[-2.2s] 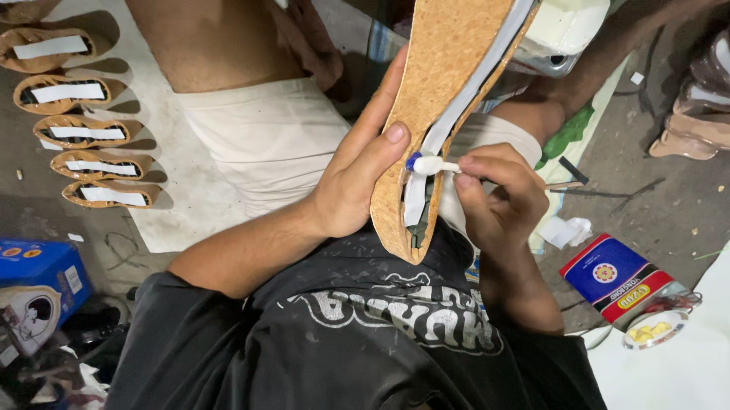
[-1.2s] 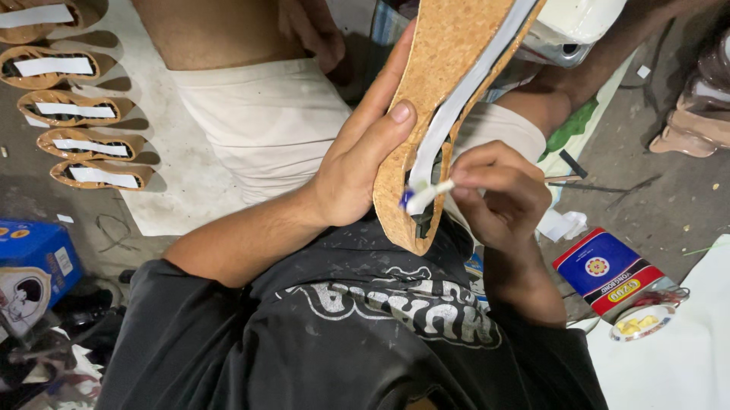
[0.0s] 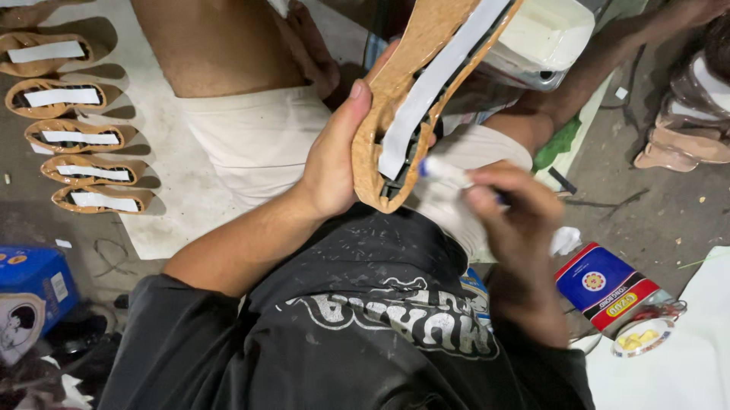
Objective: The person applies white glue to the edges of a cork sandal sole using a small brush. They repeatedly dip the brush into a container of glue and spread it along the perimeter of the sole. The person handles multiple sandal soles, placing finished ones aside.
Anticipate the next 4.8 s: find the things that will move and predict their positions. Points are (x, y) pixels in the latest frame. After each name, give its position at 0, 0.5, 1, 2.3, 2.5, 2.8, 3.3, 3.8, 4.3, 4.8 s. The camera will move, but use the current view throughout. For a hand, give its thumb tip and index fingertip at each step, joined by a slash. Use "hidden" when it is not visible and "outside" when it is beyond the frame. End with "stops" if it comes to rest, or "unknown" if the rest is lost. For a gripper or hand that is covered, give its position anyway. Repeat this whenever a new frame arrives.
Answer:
cork wedge sandal sole with white strip: (433, 74) (433, 92) (434, 94) (446, 118) (422, 87) (426, 132) (462, 185) (471, 193) (476, 190) (413, 133)
white and blue toothbrush: (468, 182) (432, 198) (436, 202) (666, 114) (646, 132) (642, 151) (544, 124) (545, 126) (500, 161) (595, 221)
left hand: (356, 86)/(405, 64) (369, 99)/(407, 59) (368, 96)/(409, 65) (330, 93)/(410, 80) (292, 87)/(364, 22) (323, 43)/(409, 22) (379, 147)/(465, 56) (394, 147)/(475, 56) (398, 137)/(480, 53) (300, 26)/(421, 8)
right hand: (479, 188)/(482, 178) (437, 197)/(444, 186) (440, 199)/(447, 190) (544, 138)/(581, 108) (553, 144)/(565, 124) (629, 173)/(627, 148) (550, 130)/(569, 113) (546, 136)/(565, 119) (528, 169)/(536, 144) (587, 229)/(577, 197)

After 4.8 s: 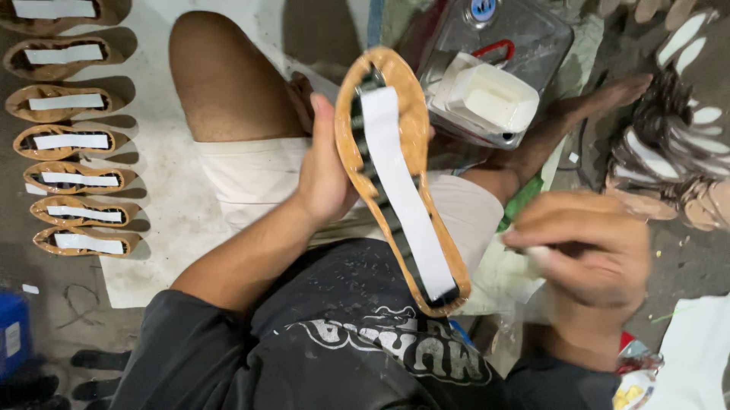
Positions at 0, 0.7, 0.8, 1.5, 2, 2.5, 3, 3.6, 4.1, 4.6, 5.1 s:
cork wedge sandal sole with white strip: (397, 182) (405, 48) (405, 55) outside outside stops
cork wedge sandal sole with white strip: hidden hidden hidden hidden hidden hidden hidden (524, 117) (308, 303) (247, 221) (261, 210)
white and blue toothbrush: (534, 251) (481, 193) (463, 197) (517, 164) (524, 146) (476, 125) (549, 113) (542, 142) (440, 217) (415, 150) (428, 204)
left hand: (315, 99)/(403, 93) (423, 199)/(401, 121) (410, 183)/(394, 127) (119, 244)/(109, 252) (130, 229)/(125, 232) (135, 162)/(155, 162) (115, 135)/(130, 153) (183, 77)/(170, 87) (305, 217)/(336, 251) (212, 196)/(260, 207) (218, 186)/(269, 193)
right hand: (529, 256)/(520, 233) (396, 170)/(448, 166) (387, 175)/(436, 166) (479, 146)/(514, 145) (484, 138)/(509, 134) (464, 152)/(459, 138) (508, 102)/(529, 108) (510, 134)/(526, 143) (418, 262)/(432, 240) (417, 163)/(418, 153) (431, 209)/(434, 200)

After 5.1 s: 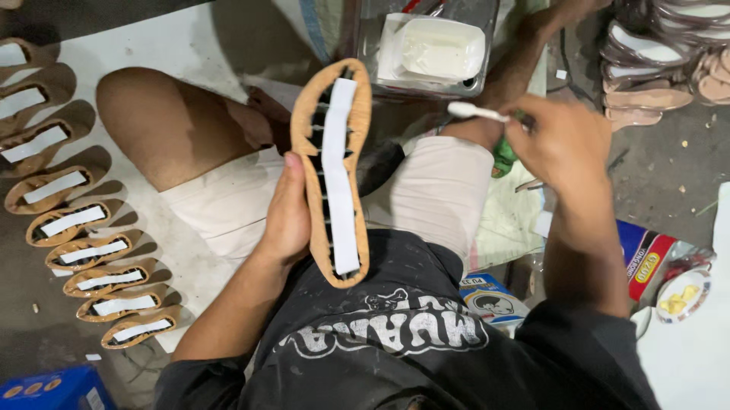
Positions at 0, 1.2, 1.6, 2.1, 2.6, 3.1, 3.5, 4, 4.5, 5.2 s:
cork wedge sandal sole with white strip: (334, 173) (375, 182) (368, 175) (369, 178) (357, 176) (327, 144) (338, 149) (361, 155) (376, 162) (376, 159)
white and blue toothbrush: (500, 116) (410, 144) (408, 155) (411, 154) (411, 163) (416, 182) (427, 162) (439, 140) (417, 143) (416, 158)
left hand: (290, 158)/(335, 156) (336, 172)/(359, 142) (334, 173)/(355, 135) (335, 174)/(353, 134) (313, 170)/(342, 139) (281, 131)/(318, 115) (301, 138)/(339, 131) (320, 151)/(349, 133) (345, 166)/(362, 135) (348, 168)/(359, 132)
right hand: (506, 119)/(505, 110) (420, 147)/(424, 138) (419, 153)/(421, 144) (421, 149)/(425, 142) (426, 154)/(421, 146) (434, 170)/(434, 166) (469, 35)/(467, 27) (448, 143)/(446, 134) (426, 148)/(426, 138) (424, 156)/(424, 146)

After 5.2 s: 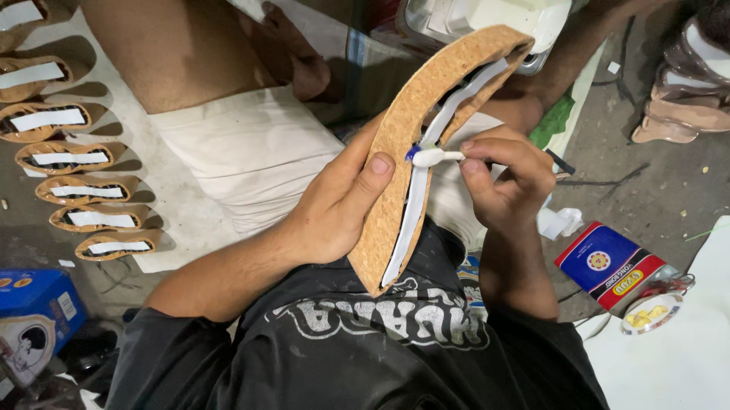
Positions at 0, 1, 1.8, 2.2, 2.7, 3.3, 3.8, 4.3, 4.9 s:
cork wedge sandal sole with white strip: (420, 154) (385, 121) (361, 73) (412, 90) (402, 88) (393, 96) (390, 94) (416, 145) (398, 118)
white and blue toothbrush: (459, 156) (476, 183) (544, 99) (447, 148) (446, 156) (444, 167) (444, 174) (655, 67) (595, 66)
left hand: (387, 162)/(403, 114) (340, 110)/(371, 98) (318, 91)/(342, 56) (377, 124)/(378, 61) (373, 120)/(370, 55) (366, 111)/(369, 49) (358, 107)/(369, 55) (350, 123)/(403, 131) (381, 189)/(350, 100)
right hand: (468, 156)/(473, 145) (487, 174)/(492, 166) (547, 105)/(553, 91) (452, 154)/(455, 140) (445, 161)/(453, 148) (448, 170)/(457, 160) (447, 183)/(455, 175) (552, 129)/(567, 47) (549, 74)/(555, 46)

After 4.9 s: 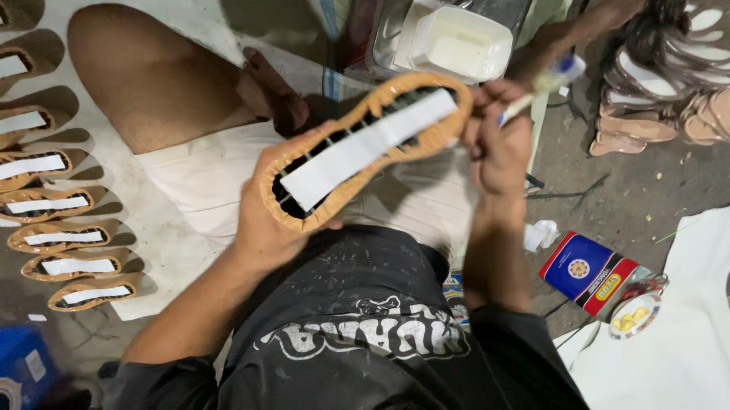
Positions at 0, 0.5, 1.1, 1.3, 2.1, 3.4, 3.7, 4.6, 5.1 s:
cork wedge sandal sole with white strip: (363, 148) (337, 80) (370, 100) (369, 107) (377, 131) (362, 144) (363, 152) (358, 168) (352, 166)
white and blue toothbrush: (527, 100) (505, 48) (407, 188) (403, 172) (406, 189) (443, 90) (446, 97) (436, 123) (435, 130)
left hand: (348, 211)/(317, 133) (316, 144)/(271, 86) (360, 175)/(330, 126) (360, 179)/(342, 132) (351, 194)/(353, 130) (300, 62)/(352, 33) (310, 64)/(359, 42) (303, 53)/(366, 53) (290, 46)/(365, 49)
right hand: (490, 108)/(494, 85) (514, 51)/(511, 34) (420, 192)/(419, 179) (410, 183)/(409, 169) (421, 183)/(418, 175) (446, 109)/(453, 87) (456, 112)/(462, 93) (458, 127)/(460, 105) (453, 120)/(451, 103)

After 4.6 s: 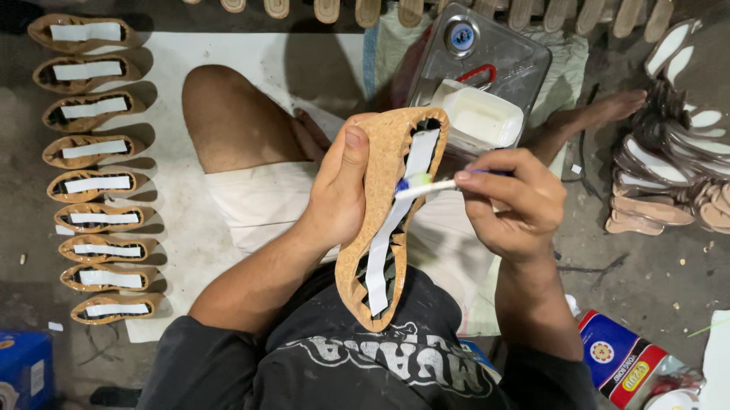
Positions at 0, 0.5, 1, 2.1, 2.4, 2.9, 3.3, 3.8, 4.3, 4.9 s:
cork wedge sandal sole with white strip: (388, 216) (383, 215) (342, 181) (394, 216) (390, 208) (395, 190) (392, 187) (395, 193) (366, 175) (381, 165)
white and blue toothbrush: (452, 183) (451, 189) (505, 136) (450, 175) (439, 188) (429, 209) (423, 228) (436, 201) (481, 113) (446, 218)
left hand: (353, 132)/(397, 130) (343, 126)/(396, 128) (319, 142)/(352, 150) (377, 199)/(377, 157) (373, 198)/(367, 152) (373, 190)/(359, 139) (374, 187)/(353, 139) (375, 190)/(360, 142) (333, 174)/(363, 161) (351, 181)/(352, 142)
right hand: (470, 187)/(470, 171) (466, 182)/(463, 169) (508, 151)/(506, 140) (452, 185)/(455, 175) (442, 193)/(444, 184) (432, 210)/(436, 203) (427, 224)/(429, 215) (444, 202)/(444, 193) (490, 120)/(488, 113) (450, 219)/(449, 210)

